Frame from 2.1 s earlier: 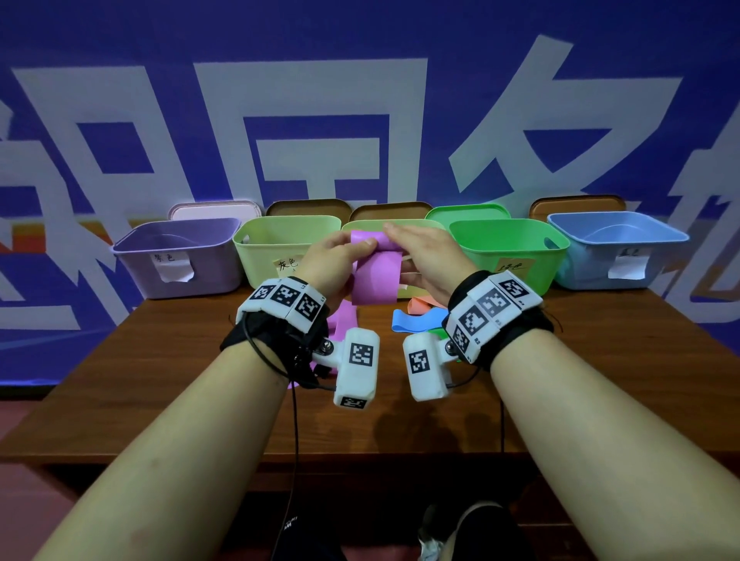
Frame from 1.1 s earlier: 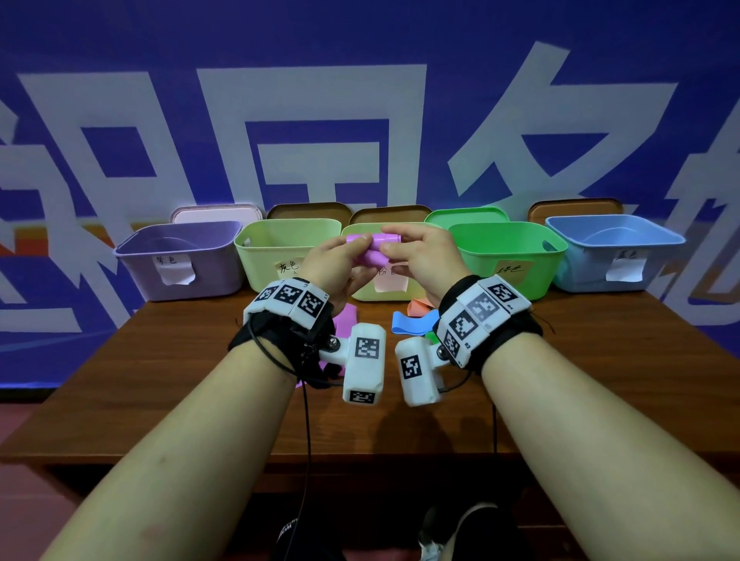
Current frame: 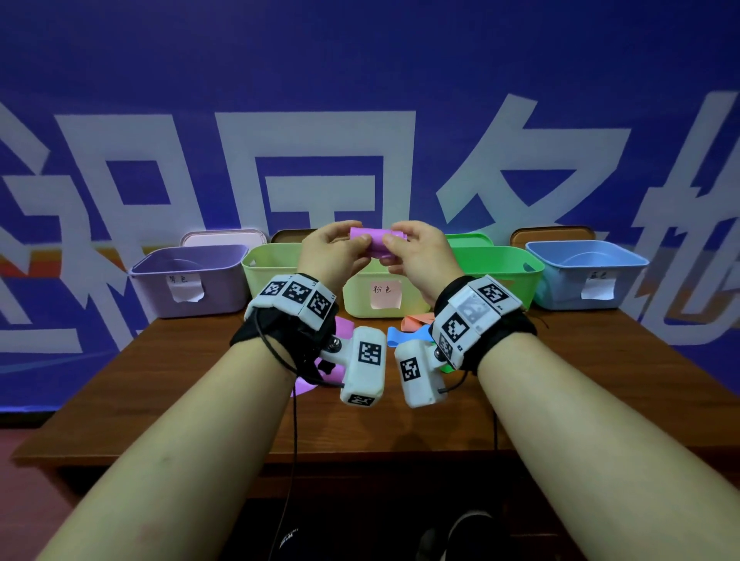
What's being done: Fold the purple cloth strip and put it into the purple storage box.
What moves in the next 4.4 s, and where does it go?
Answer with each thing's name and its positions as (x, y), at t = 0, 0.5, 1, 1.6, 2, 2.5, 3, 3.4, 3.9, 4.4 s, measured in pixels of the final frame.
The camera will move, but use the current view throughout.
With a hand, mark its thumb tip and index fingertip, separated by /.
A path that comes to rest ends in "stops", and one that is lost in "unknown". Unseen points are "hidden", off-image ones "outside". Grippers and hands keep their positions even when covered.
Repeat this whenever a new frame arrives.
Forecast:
purple cloth strip: (377, 241) (371, 237) (362, 254) (365, 216) (355, 156) (309, 157) (222, 189) (197, 234) (187, 264) (194, 291)
left hand: (366, 238)/(362, 226) (358, 241)/(354, 227) (351, 256)/(353, 248) (357, 202)/(357, 196) (349, 141)/(347, 133) (300, 144)/(303, 144) (208, 176)/(207, 174) (184, 222)/(184, 220) (161, 238)/(159, 239) (141, 239)/(144, 243)
right hand: (388, 235)/(388, 227) (377, 237)/(375, 226) (366, 250)/(362, 245) (366, 207)/(363, 196) (356, 146)/(354, 135) (308, 136)/(310, 134) (213, 171)/(218, 172) (187, 215)/(187, 205) (182, 251)/(178, 238) (180, 266)/(180, 273)

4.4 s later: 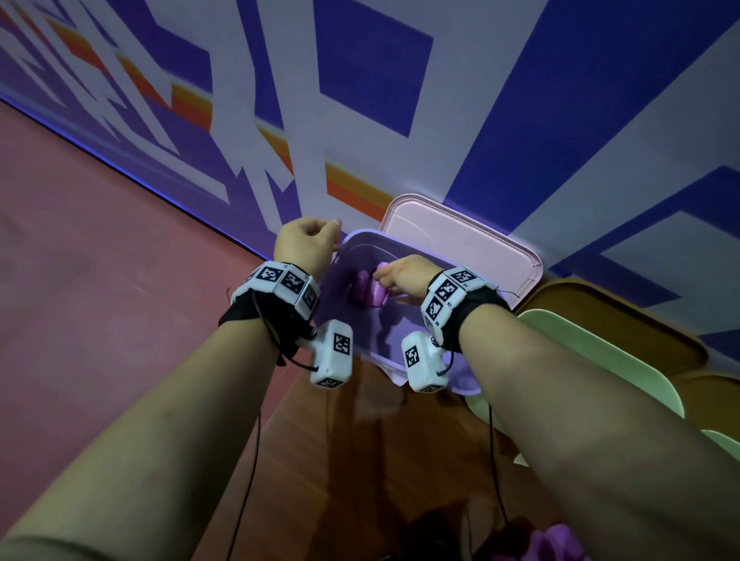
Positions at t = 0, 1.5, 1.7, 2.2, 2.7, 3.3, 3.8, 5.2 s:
purple cloth strip: (555, 544) (555, 544) (555, 544) (555, 544) (555, 544) (555, 544) outside outside
left hand: (337, 219)/(340, 237) (335, 211)/(335, 227) (361, 205)/(359, 224) (622, 311)/(623, 332) (702, 501)/(707, 526) (611, 546)/(603, 538) (588, 544)/(596, 560) unknown
right hand: (380, 281)/(375, 278) (383, 283)/(379, 283) (398, 271)/(391, 272) (673, 355)/(658, 353) outside outside/(608, 544) (596, 552)/outside unknown

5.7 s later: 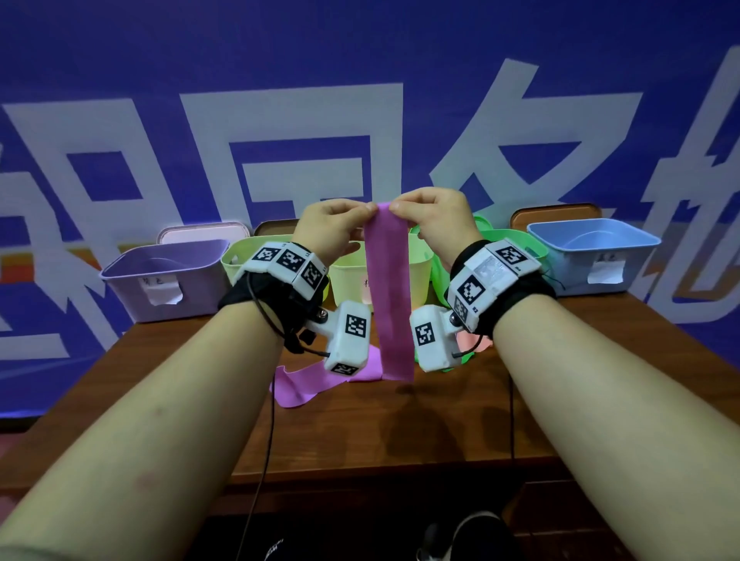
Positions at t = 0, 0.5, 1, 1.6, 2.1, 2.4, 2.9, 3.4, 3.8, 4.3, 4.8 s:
purple cloth strip: (390, 291) (394, 295) (393, 311) (394, 312) (392, 313) (391, 316) (415, 388) (419, 402) (414, 379) (414, 357) (413, 335)
left hand: (375, 206)/(377, 214) (385, 207)/(387, 207) (384, 198)/(387, 207) (386, 208)/(387, 217) (387, 214)/(384, 227) (387, 211)/(384, 230) (400, 279)/(398, 289) (405, 307)/(406, 311) (406, 301)/(406, 305) (407, 286)/(404, 287) (411, 258)/(413, 254)
right hand: (392, 206)/(391, 209) (398, 203)/(396, 209) (396, 199)/(393, 209) (393, 207)/(392, 222) (391, 212)/(393, 232) (393, 209)/(399, 232) (401, 278)/(403, 285) (407, 305)/(412, 315) (410, 299)/(406, 304) (414, 281)/(410, 284) (416, 256)/(413, 253)

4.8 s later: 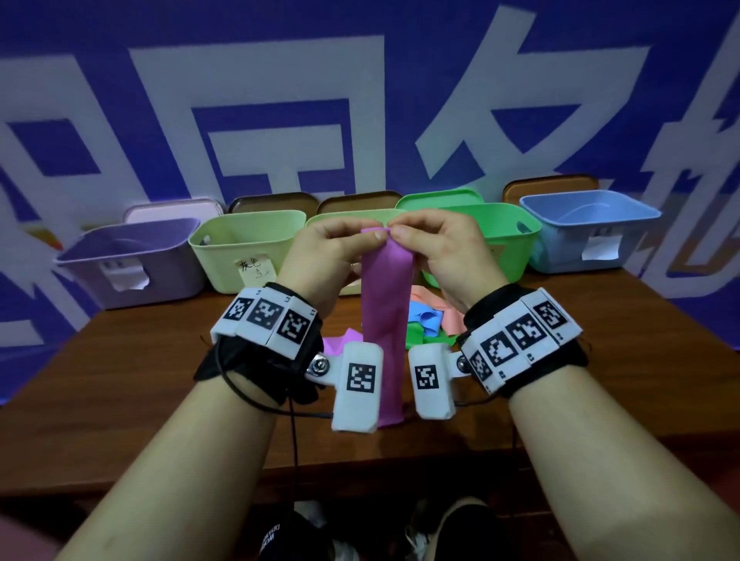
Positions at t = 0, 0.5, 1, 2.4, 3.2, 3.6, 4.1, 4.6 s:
purple cloth strip: (386, 324) (372, 338) (348, 355) (337, 336) (336, 326) (329, 316) (331, 316) (327, 309)
left hand: (384, 236)/(384, 231) (362, 214)/(368, 217) (343, 239)/(342, 230) (332, 243)/(335, 249) (328, 229)/(337, 238) (327, 221)/(336, 227) (322, 212)/(330, 220) (322, 218)/(324, 221)
right hand: (390, 233)/(386, 230) (369, 230)/(362, 221) (347, 237)/(340, 229) (339, 243)/(333, 249) (342, 231)/(335, 226) (338, 228)/(345, 205) (345, 227)/(342, 207) (337, 236)/(334, 211)

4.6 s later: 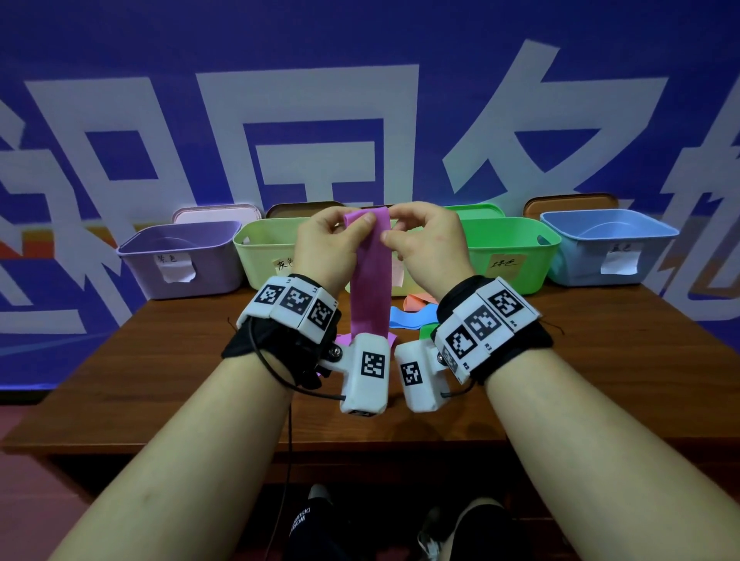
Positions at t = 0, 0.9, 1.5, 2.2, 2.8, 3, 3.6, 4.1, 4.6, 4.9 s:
purple cloth strip: (371, 295) (383, 300) (379, 308) (387, 310) (388, 302) (391, 307) (392, 306) (384, 304) (387, 305) (391, 305)
left hand: (372, 216)/(374, 218) (372, 210)/(385, 212) (379, 204)/(383, 210) (384, 198)/(390, 207) (383, 199)/(391, 202) (384, 207)/(390, 199) (383, 216)/(388, 207) (384, 223)/(385, 207) (381, 222)/(381, 215) (382, 211)/(388, 221)
right hand: (383, 232)/(381, 212) (384, 223)/(382, 216) (390, 208)/(385, 211) (394, 201)/(385, 206) (397, 203)/(391, 197) (398, 211)/(392, 197) (393, 214)/(388, 209) (387, 216)/(379, 211) (388, 213)/(382, 208) (387, 220)/(383, 209)

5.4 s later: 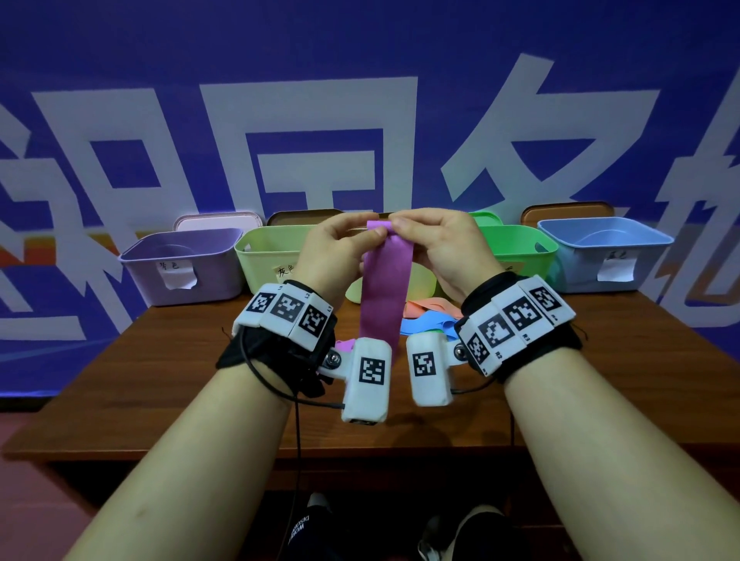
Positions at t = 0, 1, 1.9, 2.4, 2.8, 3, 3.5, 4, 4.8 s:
purple cloth strip: (383, 301) (385, 307) (392, 307) (393, 310) (388, 318) (384, 315) (383, 313) (390, 307) (387, 291)
left hand: (383, 229)/(385, 220) (382, 243)/(384, 231) (385, 251)/(394, 263) (382, 271)/(380, 260) (382, 275)/(383, 272) (383, 280)/(376, 265) (384, 280)/(390, 273) (384, 281)/(395, 284) (380, 292)/(381, 273)
right hand: (392, 224)/(384, 220) (389, 224)/(380, 221) (391, 266)/(380, 254) (394, 268)/(384, 266) (391, 274)/(388, 254) (393, 272)/(383, 274) (392, 276)/(389, 263) (398, 288)/(391, 266) (394, 278)/(387, 273)

